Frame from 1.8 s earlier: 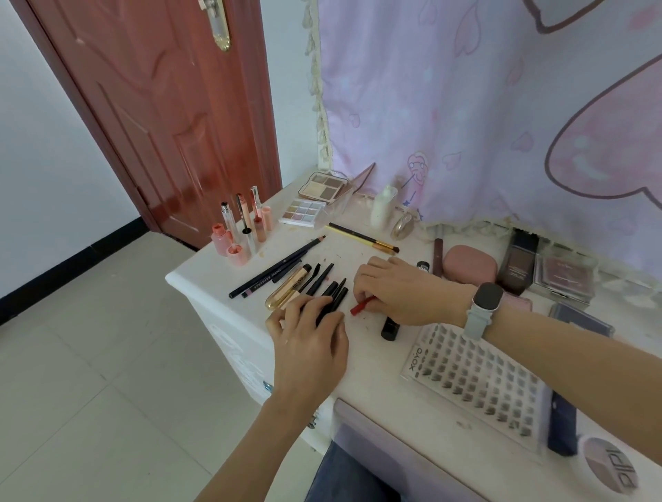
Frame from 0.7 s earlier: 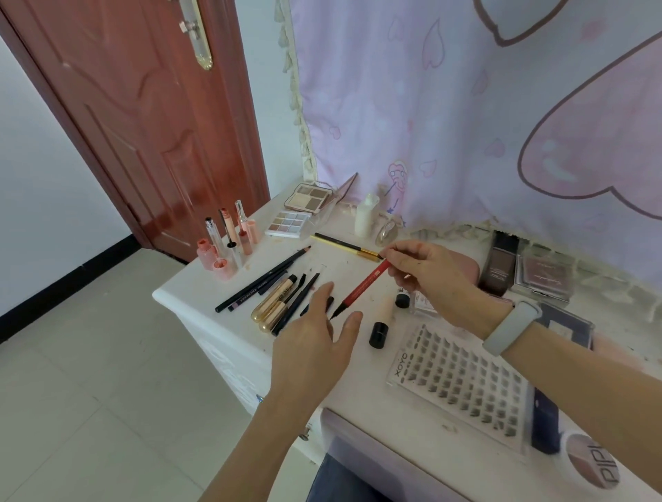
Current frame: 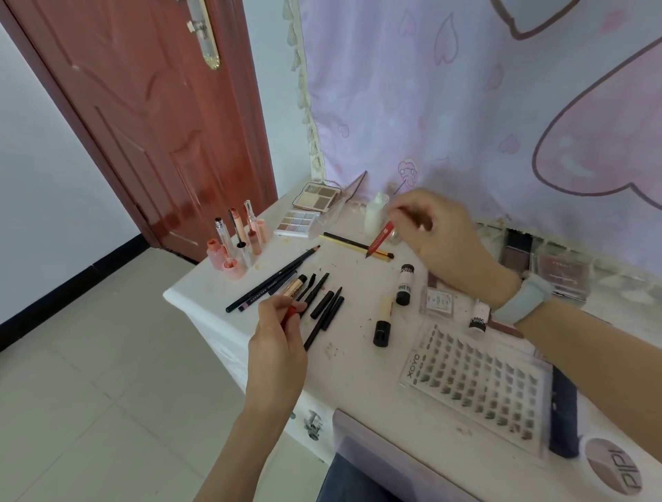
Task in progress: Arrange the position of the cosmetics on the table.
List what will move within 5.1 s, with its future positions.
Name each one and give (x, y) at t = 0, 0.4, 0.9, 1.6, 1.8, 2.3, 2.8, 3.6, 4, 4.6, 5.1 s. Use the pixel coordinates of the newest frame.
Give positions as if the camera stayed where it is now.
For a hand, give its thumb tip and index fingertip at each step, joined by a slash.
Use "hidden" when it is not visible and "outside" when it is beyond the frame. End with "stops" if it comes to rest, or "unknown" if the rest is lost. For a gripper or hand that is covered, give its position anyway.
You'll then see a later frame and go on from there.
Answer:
red eyeliner pen: (381, 238) (334, 329) (353, 366) stops
red eyeliner cap: (291, 314) (280, 316) (301, 322) (330, 330) (338, 333) stops
cream lip tint bottle: (385, 309) (379, 311) (374, 312) (405, 296) (414, 294) (397, 293) (400, 302) (410, 295) (458, 265) (406, 283) (400, 289)
black applicator cap: (382, 333) (382, 333) (368, 332) (381, 308) (385, 305) (374, 297) (372, 305) (369, 299) (361, 289) (379, 281) (384, 286)
left hand: (292, 312)/(302, 306) (285, 311)/(291, 298) (348, 330)/(346, 326) (394, 315)/(395, 296) (396, 304)/(395, 313) (369, 284)/(382, 312) (389, 298)/(382, 287) (370, 288)/(375, 302) (364, 293)/(354, 276) (383, 286)/(383, 274) (384, 288)/(373, 253)
right hand: (389, 210)/(384, 216) (332, 345)/(325, 335) (390, 309)/(371, 303) (408, 276)/(409, 282) (415, 264)/(418, 281) (405, 267)/(404, 275) (406, 278)/(403, 276) (421, 289)/(404, 274) (446, 265)/(448, 265) (402, 271)/(404, 284) (409, 292)/(421, 252)

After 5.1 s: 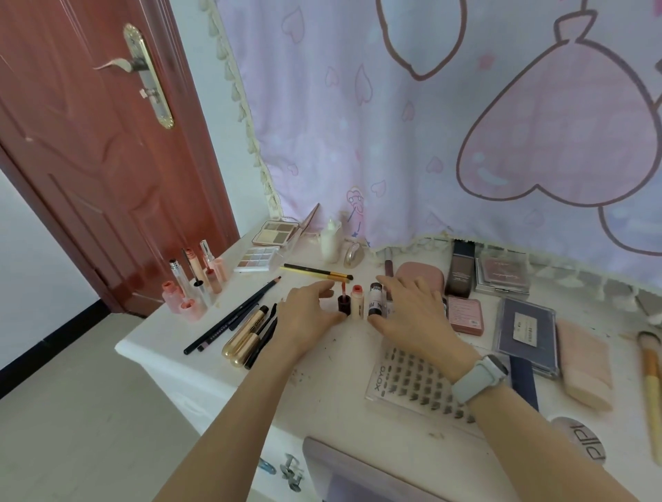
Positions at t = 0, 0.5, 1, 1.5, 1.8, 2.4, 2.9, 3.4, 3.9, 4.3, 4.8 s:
white lip tint bottle: (375, 304) (376, 308) (419, 310) (370, 352) (360, 356) (347, 350) (349, 348) (318, 323) (301, 320) (323, 312) (333, 310)
black and white applicator cap: (376, 289) (379, 288) (392, 301) (392, 341) (379, 346) (372, 339) (375, 342) (422, 294) (397, 308) (369, 310) (356, 322)
left hand: (345, 308)/(332, 275) (354, 339)/(353, 308) (356, 344)/(359, 325) (367, 349)/(366, 332) (343, 339)/(353, 353) (327, 328)/(340, 357) (327, 329)/(342, 355) (318, 329)/(316, 316) (316, 324)/(313, 309) (329, 306)/(321, 303) (332, 311)/(326, 293)
right hand: (369, 307)/(376, 268) (376, 306)/(370, 265) (422, 291)/(400, 286) (391, 321)/(385, 338) (377, 332)/(378, 343) (372, 336)/(359, 314) (374, 328)/(360, 314) (423, 293)/(411, 275) (399, 298)/(390, 295) (364, 304)/(370, 293) (345, 317)/(359, 308)

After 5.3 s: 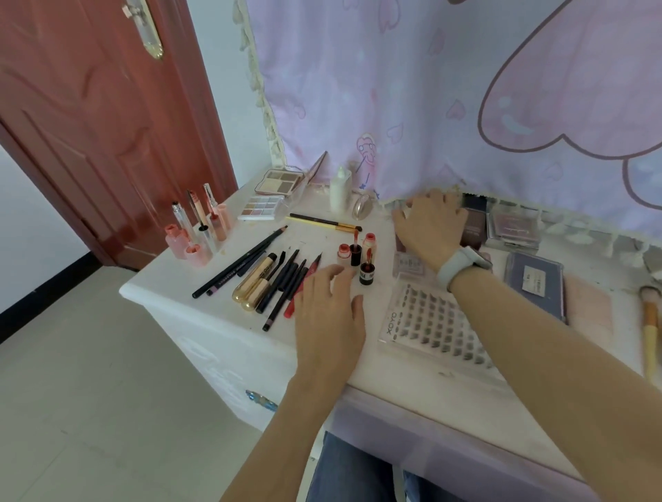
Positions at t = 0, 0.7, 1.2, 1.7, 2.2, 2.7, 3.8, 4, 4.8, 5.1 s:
mauve lip gloss tube: (399, 240) (423, 182) (432, 288) (383, 376) (395, 345) (383, 340) (357, 292) (271, 275) (320, 332) (298, 319)
silver lip gloss wand: (407, 185) (415, 157) (417, 251) (354, 353) (337, 357) (330, 352) (326, 354) (309, 339) (379, 305) (431, 275)
left hand: (357, 301)/(351, 272) (361, 301)/(361, 293) (351, 287)/(353, 262) (352, 348)/(338, 330) (325, 340)/(335, 360) (314, 327)/(320, 359) (326, 342)/(341, 345) (302, 323)/(319, 324) (291, 348)/(287, 336) (265, 337)/(269, 323)
right hand: (402, 207)/(413, 209) (423, 184)/(423, 186) (418, 282)/(403, 294) (372, 371)/(356, 378) (440, 306)/(427, 312) (419, 309)/(407, 307) (400, 285)/(393, 262) (351, 335)/(343, 340) (386, 288)/(376, 286) (450, 256)/(445, 255)

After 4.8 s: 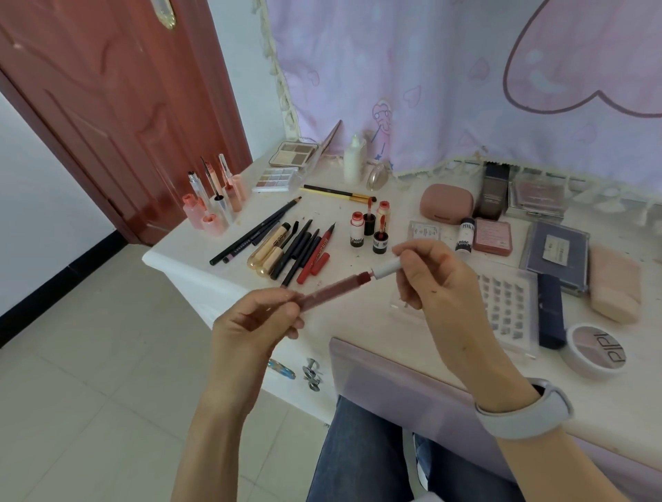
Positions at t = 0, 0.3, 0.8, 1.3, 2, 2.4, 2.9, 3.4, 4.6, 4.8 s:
mauve lip gloss tube: (331, 293) (311, 283) (325, 263) (331, 260) (328, 259) stops
silver lip gloss wand: (390, 267) (444, 237) (389, 268) (359, 285) (342, 280) (344, 280) (378, 270) stops
small clear eyeshadow case: (425, 232) (425, 232) (425, 232) (425, 232) (425, 232) (425, 232) (425, 232) (419, 232) (415, 237) (415, 240)
left hand: (303, 308)/(299, 296) (279, 300)/(283, 286) (316, 277)/(313, 282) (326, 274)/(320, 281) (316, 281)/(318, 273) (316, 285)/(314, 274) (336, 301)/(336, 286) (360, 313)/(362, 308) stops
right hand: (399, 252)/(388, 249) (465, 219)/(460, 216) (386, 279)/(402, 285) (351, 287)/(369, 298) (328, 299)/(350, 283) (329, 315)/(345, 299) (381, 298)/(381, 273) (414, 222)/(432, 231) (408, 221)/(424, 229) (406, 224)/(431, 231)

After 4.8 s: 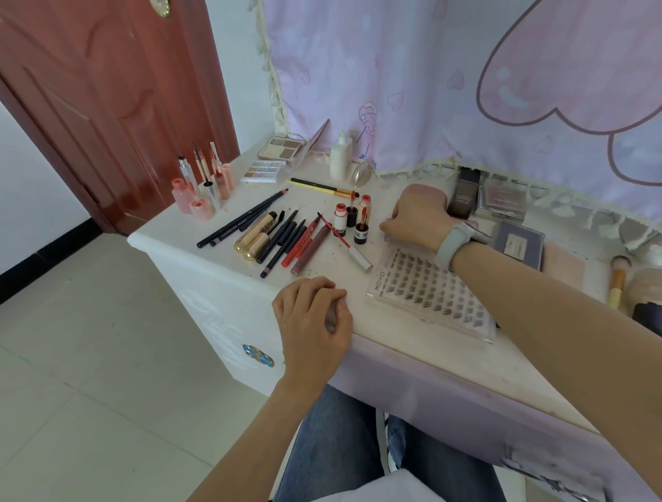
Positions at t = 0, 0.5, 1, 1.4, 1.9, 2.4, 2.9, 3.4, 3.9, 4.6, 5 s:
small clear eyeshadow case: (393, 234) (419, 193) (403, 208) (396, 159) (404, 121) (386, 135) (348, 189) (380, 191) stops
pink cushion compact: (425, 195) (425, 195) (425, 195) (425, 195) (425, 195) (425, 195) (425, 195) (425, 195) (422, 192) (447, 88) (473, 71)
left hand: (340, 295)/(343, 294) (341, 292)/(342, 284) (407, 228)/(392, 175) (409, 181)/(405, 166) (412, 127)/(404, 126) (384, 114)/(390, 123) (346, 163)/(349, 174) (375, 164)/(370, 180) (360, 147)/(370, 148) (409, 99)/(435, 125) (433, 81)/(451, 106)
right hand: (386, 219)/(408, 226) (418, 171)/(421, 172) (402, 201)/(399, 195) (423, 170)/(410, 159) (413, 141)/(406, 135) (418, 109)/(412, 115) (378, 167)/(376, 179) (400, 161)/(403, 176) (402, 206)/(404, 176) (411, 153)/(406, 93) (446, 142)/(418, 97)

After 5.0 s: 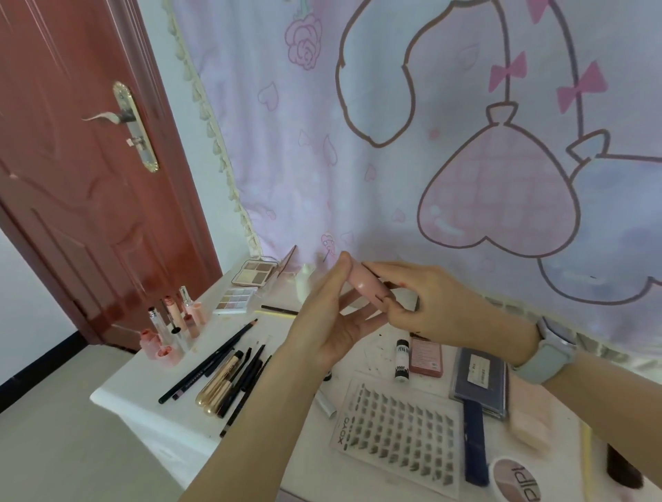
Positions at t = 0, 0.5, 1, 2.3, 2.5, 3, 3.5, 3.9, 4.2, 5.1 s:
pink cushion compact: (368, 285) (400, 317) (392, 308) stops
brown foundation bottle: (423, 315) (423, 315) (423, 315) (423, 315) (426, 316) (426, 316) (439, 312) (441, 289) (446, 292) (421, 294)
black square foundation cap: (428, 289) (428, 289) (428, 289) (428, 289) (428, 287) (435, 283) (444, 277) (439, 262) (445, 273) (437, 287)
left hand: (357, 255)/(380, 268) (387, 291)/(400, 305) (384, 301)/(386, 305) (409, 348)/(381, 349) (409, 349)/(382, 345) (406, 350)/(383, 344) (403, 340)/(388, 338) (449, 285)/(434, 271) (453, 283)/(439, 275) (415, 292)/(410, 271)
right hand: (380, 299)/(350, 263) (417, 274)/(418, 286) (401, 260)/(413, 275) (423, 293)/(426, 279) (424, 293)/(430, 287) (414, 286)/(434, 294) (438, 273)/(435, 255) (438, 253)/(437, 237) (432, 251)/(437, 250) (432, 296)/(438, 278)

